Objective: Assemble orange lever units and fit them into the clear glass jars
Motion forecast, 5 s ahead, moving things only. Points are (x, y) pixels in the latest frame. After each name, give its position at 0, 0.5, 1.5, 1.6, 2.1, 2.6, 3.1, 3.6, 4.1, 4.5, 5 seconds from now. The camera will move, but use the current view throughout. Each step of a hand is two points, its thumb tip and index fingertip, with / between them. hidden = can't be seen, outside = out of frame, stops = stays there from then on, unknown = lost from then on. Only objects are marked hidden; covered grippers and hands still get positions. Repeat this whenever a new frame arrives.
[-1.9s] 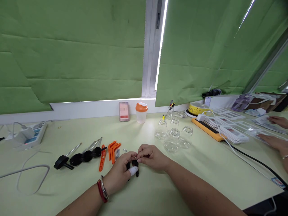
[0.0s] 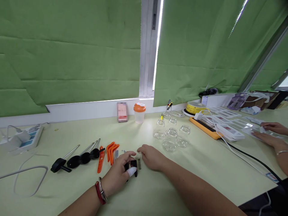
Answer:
bunch of black plastic nozzles: (131, 165) (131, 165) (131, 165) (131, 165) (131, 165) (130, 165) (124, 170) (125, 172) (126, 176) (125, 166) (129, 165)
left hand: (134, 168)/(137, 155) (134, 169)/(137, 156) (136, 168)/(137, 152) (136, 169)/(137, 153) (136, 168)/(137, 153) (134, 167)/(135, 151) (124, 173)/(126, 157) (125, 185)/(127, 167) (125, 167)/(126, 156) (118, 151)/(119, 154) (118, 152)/(117, 158)
right hand: (143, 155)/(137, 153) (146, 157)/(143, 159) (137, 156)/(136, 156) (138, 157)/(136, 158) (139, 162)/(137, 164) (136, 163)/(137, 162) (134, 160)/(135, 160) (135, 160)/(135, 161) (128, 170)/(124, 165) (122, 190)/(116, 169) (131, 178)/(123, 165)

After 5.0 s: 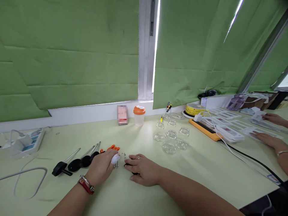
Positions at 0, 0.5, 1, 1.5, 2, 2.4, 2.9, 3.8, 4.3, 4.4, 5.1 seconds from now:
bunch of black plastic nozzles: (130, 168) (139, 151) (139, 151) (139, 152) (139, 151) (139, 151) (138, 150) (138, 148) (138, 147) (137, 147) (135, 147)
bunch of metal springs: (116, 164) (116, 164) (116, 164) (116, 164) (116, 164) (116, 164) (117, 161) (119, 156) (122, 154) (123, 153) (126, 151)
left hand: (118, 155)/(117, 161) (118, 155)/(119, 157) (121, 165)/(123, 151) (111, 168)/(122, 156) (112, 166)/(121, 155) (115, 166)/(122, 153) (111, 169)/(124, 157) (127, 181)/(125, 164) (135, 175)/(128, 160) (137, 174)/(128, 159) (139, 172)/(131, 158)
right hand: (131, 181)/(123, 168) (139, 156)/(135, 148) (139, 157)/(134, 146) (139, 158)/(135, 146) (139, 158)/(135, 146) (139, 158)/(135, 145) (139, 162)/(135, 146) unknown

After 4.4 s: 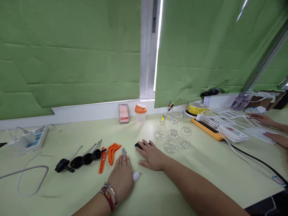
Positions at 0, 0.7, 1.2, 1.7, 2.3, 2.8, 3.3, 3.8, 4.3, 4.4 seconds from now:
black pump head with metal tube: (97, 154) (97, 154) (97, 154) (97, 154) (96, 153) (92, 142) (98, 144) (114, 156) (120, 160) (120, 159)
orange lever: (103, 160) (103, 160) (103, 160) (103, 160) (103, 160) (102, 155) (111, 177) (144, 145) (143, 144) (140, 144)
left hand: (138, 172)/(129, 157) (140, 170)/(132, 156) (139, 170)/(131, 155) (122, 155)/(117, 144) (101, 156)/(101, 152) (97, 142)/(94, 136) (102, 146)/(102, 137) (114, 163)/(123, 148) (118, 169)/(129, 155) (120, 168)/(129, 152)

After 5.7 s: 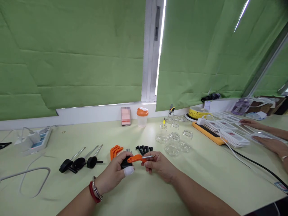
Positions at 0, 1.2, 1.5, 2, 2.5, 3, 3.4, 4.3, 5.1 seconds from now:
black pump head with metal tube: (126, 162) (128, 166) (128, 167) (129, 170) (120, 158) (113, 153) (114, 153) (124, 163) (133, 172)
orange lever: (137, 158) (136, 164) (135, 165) (134, 167) (127, 154) (120, 146) (121, 147) (130, 157) (139, 167)
metal spring: hidden hidden hidden hidden hidden hidden (129, 155) hidden (138, 154)
left hand: (133, 168)/(135, 159) (138, 174)/(135, 165) (138, 176)/(136, 165) (130, 158)/(135, 162) (120, 148)/(126, 149) (113, 143)/(117, 147) (114, 143)/(118, 146) (125, 150)/(130, 154) (134, 157)/(137, 168)
right hand: (145, 164)/(142, 159) (144, 172)/(142, 166) (143, 173)/(141, 168) (142, 175)/(140, 169) (139, 171)/(136, 165) (131, 163)/(130, 164) (129, 164)/(128, 165) (122, 206)/(125, 206) (139, 151)/(137, 150)

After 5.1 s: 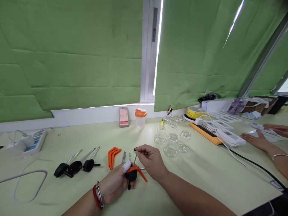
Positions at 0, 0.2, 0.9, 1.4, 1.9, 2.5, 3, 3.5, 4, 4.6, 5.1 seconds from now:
black pump head with metal tube: (131, 175) (131, 175) (132, 176) (132, 174) (132, 174) (132, 175) (130, 176) (133, 182) (131, 183) (131, 179) (131, 180)
orange lever: (137, 169) (137, 169) (138, 170) (130, 169) (129, 169) (129, 170) hidden hidden hidden hidden hidden
metal spring: (136, 156) (133, 158) (131, 160) hidden hidden hidden hidden hidden hidden hidden hidden
left hand: (132, 159)/(135, 170) (131, 158)/(137, 169) (132, 158)/(135, 170) (131, 158)/(136, 168) (132, 160)/(136, 168) (131, 157)/(135, 169) (129, 158)/(137, 166) (137, 185)/(144, 163) (137, 174)/(140, 172) (136, 170)/(141, 168) (138, 175)/(142, 165)
right hand: (137, 153)/(135, 152) (134, 153)/(133, 153) (131, 159)/(132, 158) (129, 164)/(126, 165) (132, 165)/(127, 169) (132, 165)/(128, 170) (127, 173)/(126, 174) (131, 182)/(124, 180) (125, 189)/(120, 172) (127, 184)/(121, 170) (132, 175)/(121, 173)

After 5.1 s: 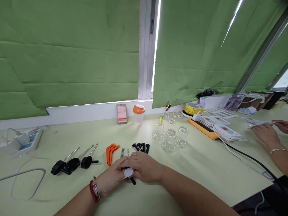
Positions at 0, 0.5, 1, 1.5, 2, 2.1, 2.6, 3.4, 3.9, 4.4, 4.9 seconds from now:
black pump head with metal tube: (130, 176) (130, 174) (126, 164) (124, 160) (124, 160) (123, 159) (119, 155) (118, 155) stops
orange lever: hidden hidden (128, 156) (125, 153) (125, 153) (123, 152) (120, 148) stops
black plastic nozzle: (148, 148) (148, 148) (148, 149) (148, 150) (150, 144) (146, 141) (135, 158) (134, 157) (132, 159) stops
left hand: (136, 171)/(140, 161) (136, 174)/(139, 161) (133, 173)/(133, 155) (131, 167)/(129, 153) (131, 167)/(128, 154) (129, 164)/(127, 152) (127, 158)/(123, 150) (127, 158)/(125, 152) (127, 159)/(124, 150) (125, 159)/(122, 147) (126, 162)/(122, 147)
right hand: (131, 171)/(120, 170) (131, 169)/(120, 170) (136, 156)/(129, 149) (149, 146)/(152, 147) (151, 146)/(152, 146) (149, 144)/(149, 146) (137, 160)/(134, 160) (137, 158)/(128, 157) (135, 159)/(127, 159) stops

